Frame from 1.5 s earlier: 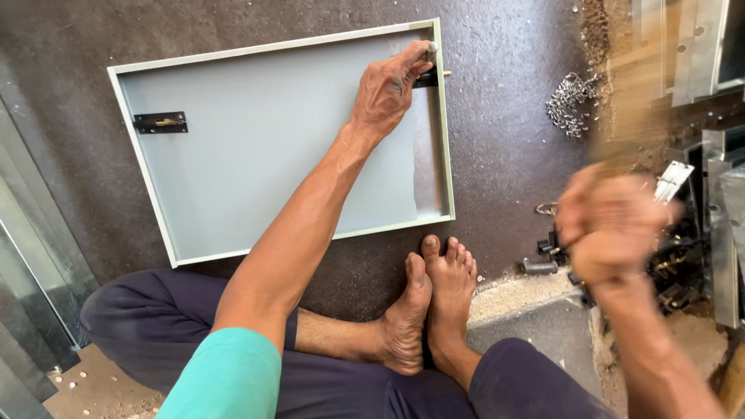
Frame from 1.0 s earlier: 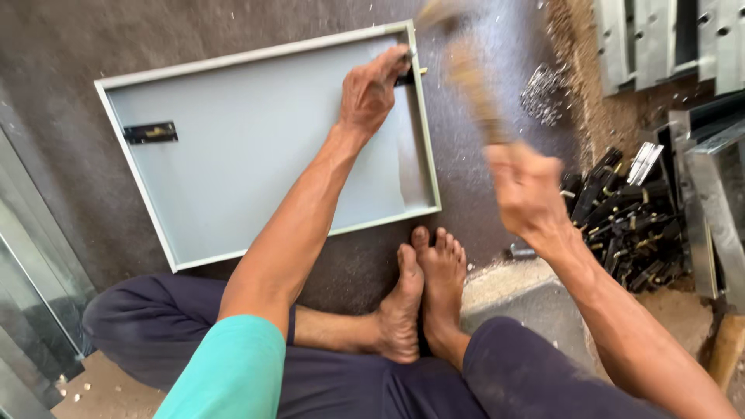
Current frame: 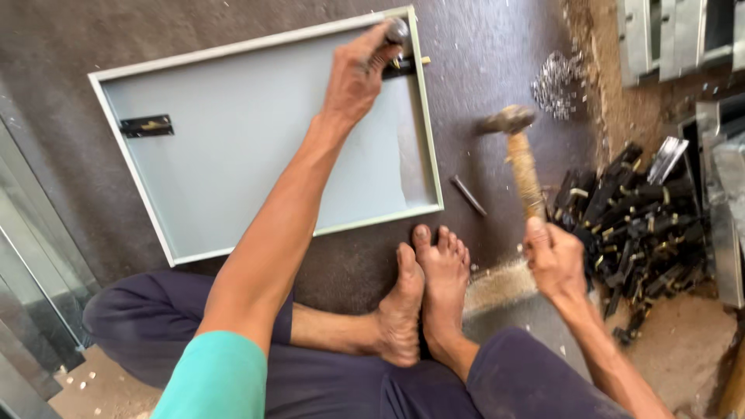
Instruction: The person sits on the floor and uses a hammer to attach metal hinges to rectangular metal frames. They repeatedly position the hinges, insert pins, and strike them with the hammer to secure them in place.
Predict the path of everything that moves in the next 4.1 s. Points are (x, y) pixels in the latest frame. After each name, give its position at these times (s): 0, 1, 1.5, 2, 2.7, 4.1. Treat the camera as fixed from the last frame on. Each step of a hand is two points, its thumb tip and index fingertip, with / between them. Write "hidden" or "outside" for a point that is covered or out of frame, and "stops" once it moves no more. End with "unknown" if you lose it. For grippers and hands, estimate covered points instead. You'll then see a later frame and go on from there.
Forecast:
wooden-handled ball-peen hammer: (523, 166) (517, 52) (534, 213) (534, 213) (534, 213) (442, 139)
pale painted metal frame with two hinges: (270, 140) (270, 140) (270, 140) (270, 140) (240, 135) (296, 143)
short thick steel punch: (396, 31) (419, 43) (497, 236) stops
small pointed steel punch: (365, 65) (388, 70) (338, 145) (280, 233) (253, 221) hidden
left hand: (398, 45)/(400, 13) (408, 48)/(417, 24) (384, 101)/(378, 75) (306, 214)/(308, 200) (298, 221)/(280, 209) (391, 63)/(363, 26)
right hand: (536, 223)/(530, 251) (502, 141)/(505, 171) (557, 177)/(565, 179) (550, 103)/(557, 105) (435, 135)/(448, 109) (461, 198)/(461, 215)

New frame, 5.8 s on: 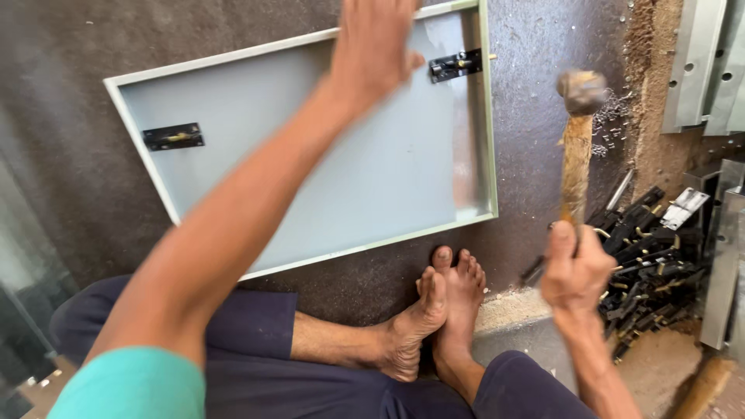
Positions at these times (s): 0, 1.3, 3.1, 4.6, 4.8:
wooden-handled ball-peen hammer: (576, 157) (574, 213) (504, 144) (487, 146) (694, 204)
pale painted metal frame with two hinges: (317, 140) (317, 141) (328, 148) (336, 146) (336, 146)
left hand: (423, 79)/(410, 36) (385, 238)/(364, 231) (447, 71)/(416, 41) (444, 70)/outside (442, 76)/outside
right hand: (563, 227)/(557, 240) (482, 175)/(482, 159) (506, 209)/(496, 235) (511, 204)/(502, 233) (598, 230)/(561, 221)

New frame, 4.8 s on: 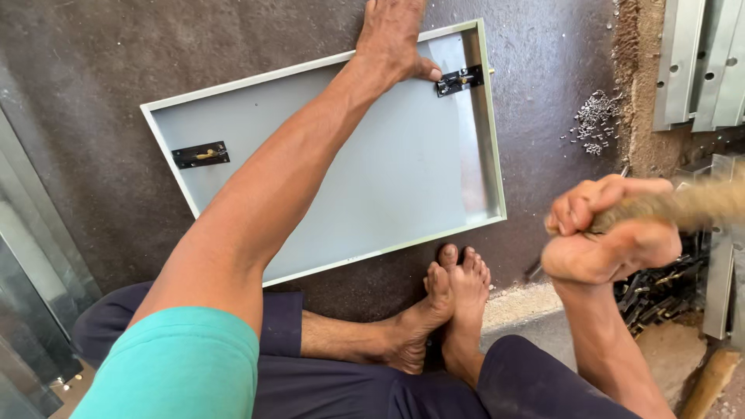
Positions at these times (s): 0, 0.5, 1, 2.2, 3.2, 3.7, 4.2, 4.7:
wooden-handled ball-peen hammer: (693, 204) (558, 143) (565, 190) (543, 213) stops
pale painted metal frame with two hinges: (332, 154) (332, 154) (328, 137) outside outside outside outside hidden
shiny bare metal frame: hidden hidden hidden outside outside (329, 141) (304, 136) (225, 152)
small pointed steel punch: hidden hidden hidden outside hidden hidden (362, 185) (485, 177)
left hand: (439, 78)/outside (443, 73)/outside (458, 56)/(435, 23) outside (485, 126)/(462, 30) (289, 169)/(269, 152) (389, 194)/(376, 177) (460, 196)/(472, 186)
right hand: (598, 230)/(562, 221) (538, 213)/(517, 224) (564, 245)/(563, 257) outside (588, 178)/(602, 130) (452, 192)/(447, 188) (614, 215)/(645, 209) (590, 205)/(593, 191)

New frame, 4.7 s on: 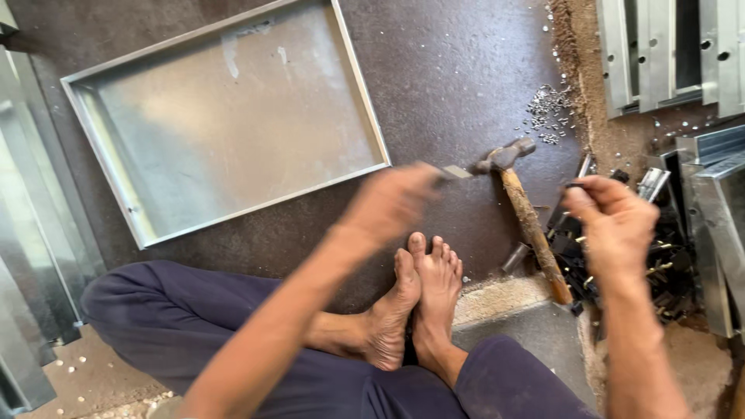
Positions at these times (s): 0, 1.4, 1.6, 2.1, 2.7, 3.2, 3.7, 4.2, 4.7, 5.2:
wooden-handled ball-peen hammer: (526, 215) (526, 215) (526, 215) (526, 215) (544, 209) (439, 179) (435, 164) (684, 197) (707, 211) (543, 214)
shiny bare metal frame: (227, 116) (227, 116) (227, 116) (248, 138) (255, 143) stops
black hinge with brass pin: (576, 190) (355, 159) (359, 154) (384, 149) (391, 151) (381, 147) (386, 152) stops
long slim steel punch: (583, 169) (583, 169) (583, 169) (583, 169) (583, 169) (583, 169) (583, 169) (583, 169) (484, 137) (373, 102)
small pointed steel punch: (452, 172) (334, 167) (334, 164) (360, 159) (366, 160) (365, 150) (371, 157) (364, 147) (355, 136) (346, 124)
left hand: (431, 190)/(442, 181) (360, 171)/(356, 155) (361, 165)/(358, 154) (384, 159)/(380, 149) (389, 158)/(385, 150) (390, 150)/(383, 151) (386, 151)/(379, 149) (545, 213)/(562, 203) (584, 182)/(574, 181) (397, 111)/(401, 108)
right hand: (562, 197)/(564, 185) (393, 146)/(388, 130) (385, 158)/(393, 153) (399, 158)/(410, 158) (553, 248)/(574, 246) (453, 234)/(458, 240) (456, 217)/(466, 238) (643, 262)/(618, 273) (654, 268)/(627, 275) (541, 273)/(533, 286)

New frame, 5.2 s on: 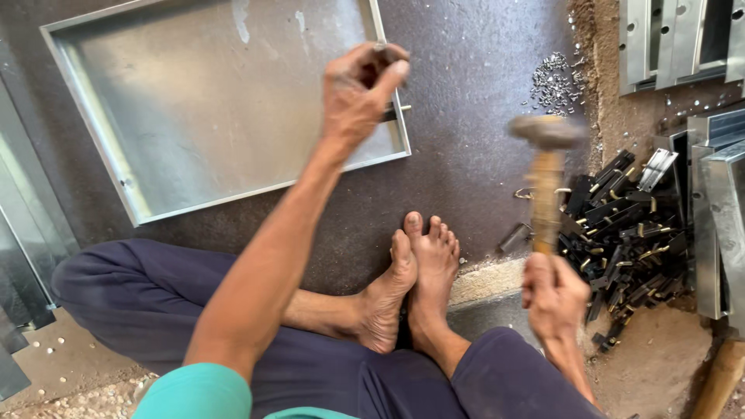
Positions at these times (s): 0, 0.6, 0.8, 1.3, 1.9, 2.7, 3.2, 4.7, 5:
wooden-handled ball-peen hammer: (545, 196) (569, 134) (455, 158) (538, 189) (623, 217) (485, 195) (458, 160) hidden (523, 204)
shiny bare metal frame: (227, 99) (227, 99) (227, 99) (227, 99) (227, 99) (227, 99) (227, 99) (245, 89) (197, 56)
black hinge with brass pin: (389, 113) (389, 113) (389, 113) (389, 113) (389, 113) (389, 113) (389, 113) (389, 113) (402, 11)
long slim steel punch: (380, 58) (392, 104) (394, 106) (403, 95) (486, 211) stops
short thick steel punch: (513, 239) (513, 239) hidden hidden hidden (403, 94) (399, 93) (521, 260) (521, 260)
small pointed steel punch: (347, 81) (375, 115) (376, 119) hidden hidden (365, 112) hidden (337, 167) (347, 163)
left hand: (406, 71)/(410, 68) (403, 105)/(403, 99) (403, 108)/(405, 101) (410, 111)/(415, 96) (525, 265)/(514, 242) (395, 100)/(402, 79) (393, 101)/(400, 78) (372, 169)/(346, 159) (366, 95)/(334, 79)
right hand: (537, 256)/(526, 267) (534, 233)/(512, 233) (487, 213)/(490, 226) (541, 244)/(533, 266) (600, 272)/(574, 290) (497, 247)/(492, 267) (477, 213)/(476, 224) (510, 134)/(517, 136) (391, 112)/(410, 91)

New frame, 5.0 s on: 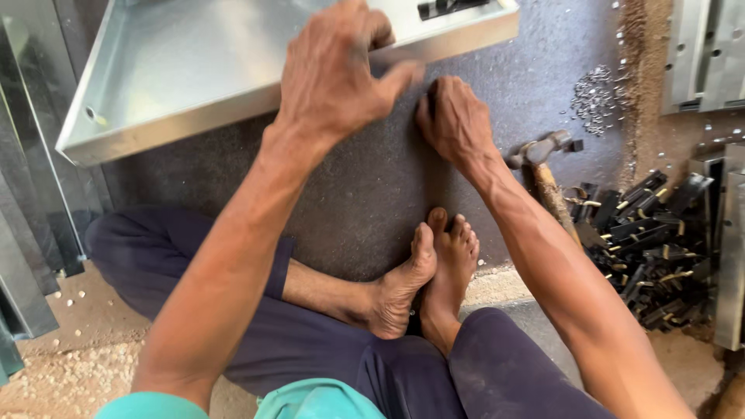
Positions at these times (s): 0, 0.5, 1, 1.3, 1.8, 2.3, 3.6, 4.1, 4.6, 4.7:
wooden-handled ball-peen hammer: (554, 200) (538, 197) (462, 156) (432, 148) (448, 140) (497, 124) (507, 188) (585, 311) stops
shiny bare metal frame: (250, 41) (295, 83) (300, 87) (300, 87) (300, 87) (300, 87) (287, 74) (415, 94) (342, 79) (316, 98)
black hinge with brass pin: (448, 7) (425, 84) (425, 84) (425, 84) (425, 84) (425, 84) (425, 84) (585, 78) (201, 18) (191, 50)
small pointed steel punch: (377, 155) (391, 150) (401, 157) hidden hidden hidden hidden hidden hidden hidden
left hand: (405, 86)/(376, 69) (407, 157)/(393, 150) (410, 156)/(399, 152) (412, 154)/(401, 150) (411, 153)/(400, 151) (427, 79)/(406, 73) (437, 79)/(415, 63) (511, 144)/(496, 103) (310, 191)/(310, 150) (290, 189)/(292, 161)
right hand: (423, 108)/(443, 88) (556, 234)/(583, 232) (492, 217)/(488, 229) (470, 206)/(471, 230) (477, 210)/(481, 233) (497, 208)/(489, 220) (537, 245)/(540, 259) (521, 236)/(539, 218) (447, 173)/(454, 172) (422, 173)/(425, 166)

